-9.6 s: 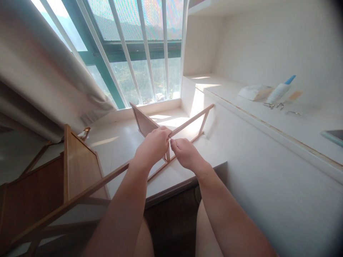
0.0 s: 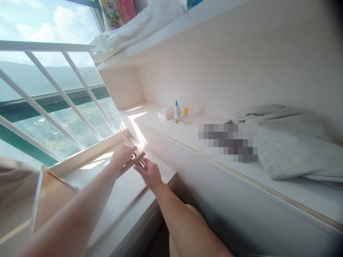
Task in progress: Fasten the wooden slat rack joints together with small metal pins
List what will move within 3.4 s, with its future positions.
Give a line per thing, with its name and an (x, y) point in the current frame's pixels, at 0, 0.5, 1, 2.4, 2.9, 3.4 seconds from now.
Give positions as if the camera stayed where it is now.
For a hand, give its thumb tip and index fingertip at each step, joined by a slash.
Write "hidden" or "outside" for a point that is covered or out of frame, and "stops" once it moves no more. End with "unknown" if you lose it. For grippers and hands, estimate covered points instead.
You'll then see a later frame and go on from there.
wooden slat rack: (110, 180) (106, 187) (106, 188) (102, 194) (100, 196) (100, 197)
left hand: (136, 150)/(133, 155) (140, 149)/(140, 154) (139, 149)/(139, 157) (143, 160)/(141, 161) unknown
right hand: (135, 167)/(136, 160) (135, 168)/(138, 160) (136, 169)/(139, 162) (144, 172)/(139, 168) (142, 169)/(139, 168) (136, 171)/(140, 174)

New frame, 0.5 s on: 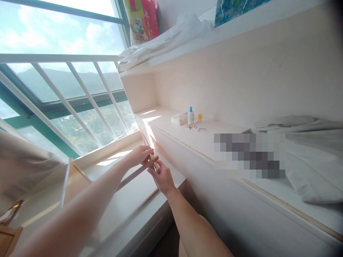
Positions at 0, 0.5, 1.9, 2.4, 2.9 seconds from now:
wooden slat rack: (122, 184) (122, 186) (117, 191) stops
left hand: (154, 151)/(154, 156) (153, 151)/(152, 159) (156, 162)/(154, 163) unknown
right hand: (149, 170)/(151, 162) (149, 171)/(152, 164) (156, 174)/(151, 170) (155, 171)/(152, 169) (148, 173)/(152, 176)

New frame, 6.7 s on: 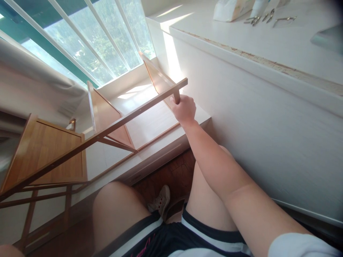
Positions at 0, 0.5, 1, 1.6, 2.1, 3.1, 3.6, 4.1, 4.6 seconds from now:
wooden slat rack: (121, 124) (118, 124) (128, 119) (141, 110) (132, 110) (129, 115) (131, 116) stops
small metal pin: hidden hidden hidden hidden hidden hidden hidden (221, 4) (182, 85)
right hand: (173, 98)/(176, 107) (173, 98)/(175, 107) (175, 99)/(174, 106) (174, 98)/(175, 105) (179, 112)/(182, 101) (248, 21)/(247, 21) (249, 19)/(248, 24) (223, 6)/(222, 12) (182, 87)/(182, 88)

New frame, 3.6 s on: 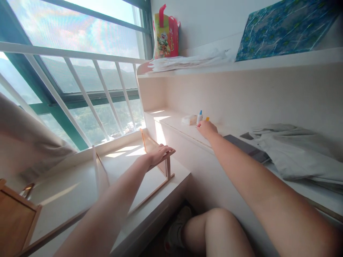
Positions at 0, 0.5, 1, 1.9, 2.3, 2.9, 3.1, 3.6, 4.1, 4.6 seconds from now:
wooden slat rack: (134, 177) (134, 177) (133, 179) (133, 178) (133, 178) (135, 176) (136, 175) (139, 174) stops
small metal pin: hidden (187, 127) (173, 154) (173, 152) (173, 152) (172, 153) stops
right hand: (198, 128)/(199, 128) (188, 129)/(188, 129) (174, 156)/(173, 155) stops

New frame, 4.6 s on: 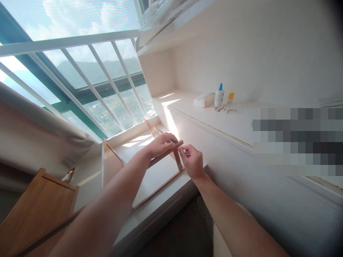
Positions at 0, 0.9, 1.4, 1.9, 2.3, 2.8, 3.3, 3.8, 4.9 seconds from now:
right hand: (180, 149)/(179, 150) (178, 150)/(178, 151) (178, 148)/(181, 156) (178, 150)/(180, 150) stops

